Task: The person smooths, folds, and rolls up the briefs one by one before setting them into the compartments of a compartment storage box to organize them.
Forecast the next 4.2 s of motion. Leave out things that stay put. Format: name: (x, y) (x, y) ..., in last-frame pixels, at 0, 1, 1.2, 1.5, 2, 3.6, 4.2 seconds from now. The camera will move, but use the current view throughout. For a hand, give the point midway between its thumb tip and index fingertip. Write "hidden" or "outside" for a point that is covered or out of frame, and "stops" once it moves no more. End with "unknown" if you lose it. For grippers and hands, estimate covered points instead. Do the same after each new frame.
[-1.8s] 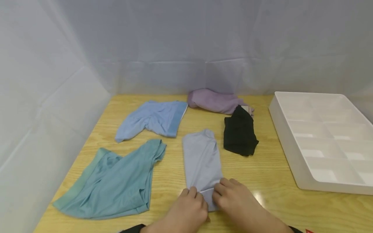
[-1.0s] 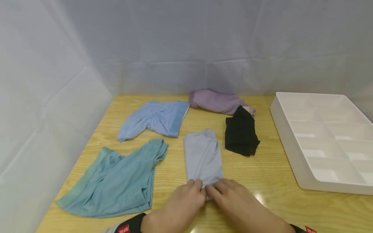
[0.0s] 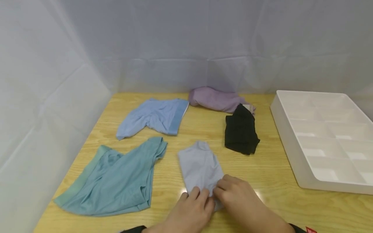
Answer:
light gray-blue briefs: (202, 173) (203, 178) (205, 178) (206, 180) (211, 184) (244, 165) (345, 168)
left hand: (204, 201) (198, 204) (200, 198) (204, 199) (198, 209) (217, 159) (281, 161)
right hand: (212, 191) (205, 192) (206, 189) (210, 190) (214, 202) (251, 166) (331, 160)

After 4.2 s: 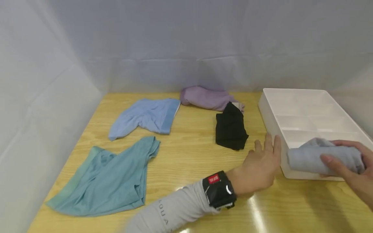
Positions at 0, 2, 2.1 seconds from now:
light gray-blue briefs: (323, 157) (304, 161) hidden
black briefs with pale striped waistband: (231, 127) (231, 122) (240, 130)
left hand: (268, 154) (232, 137) (233, 139)

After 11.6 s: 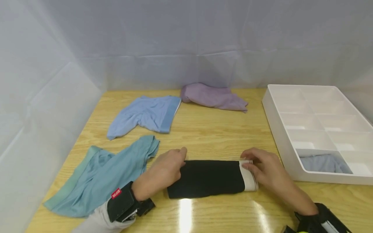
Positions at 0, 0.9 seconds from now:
left hand: (178, 163) (191, 169)
right hand: (236, 159) (228, 198)

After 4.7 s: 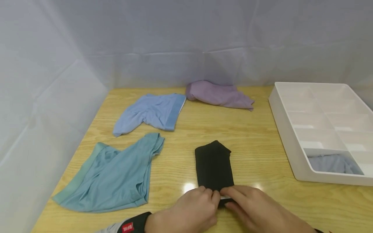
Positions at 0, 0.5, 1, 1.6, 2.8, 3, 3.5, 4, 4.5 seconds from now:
black briefs with pale striped waistband: (214, 173) (215, 178) (215, 177) (218, 181) (218, 177) (218, 177) (218, 179) (218, 180) (219, 185)
left hand: (209, 202) (211, 196) (213, 195) (208, 193) (213, 191) (213, 194) (208, 189) (206, 186) (208, 191)
right hand: (215, 198) (215, 196) (215, 200) (215, 201) (218, 192) (218, 190) (217, 192) (216, 189) (213, 192)

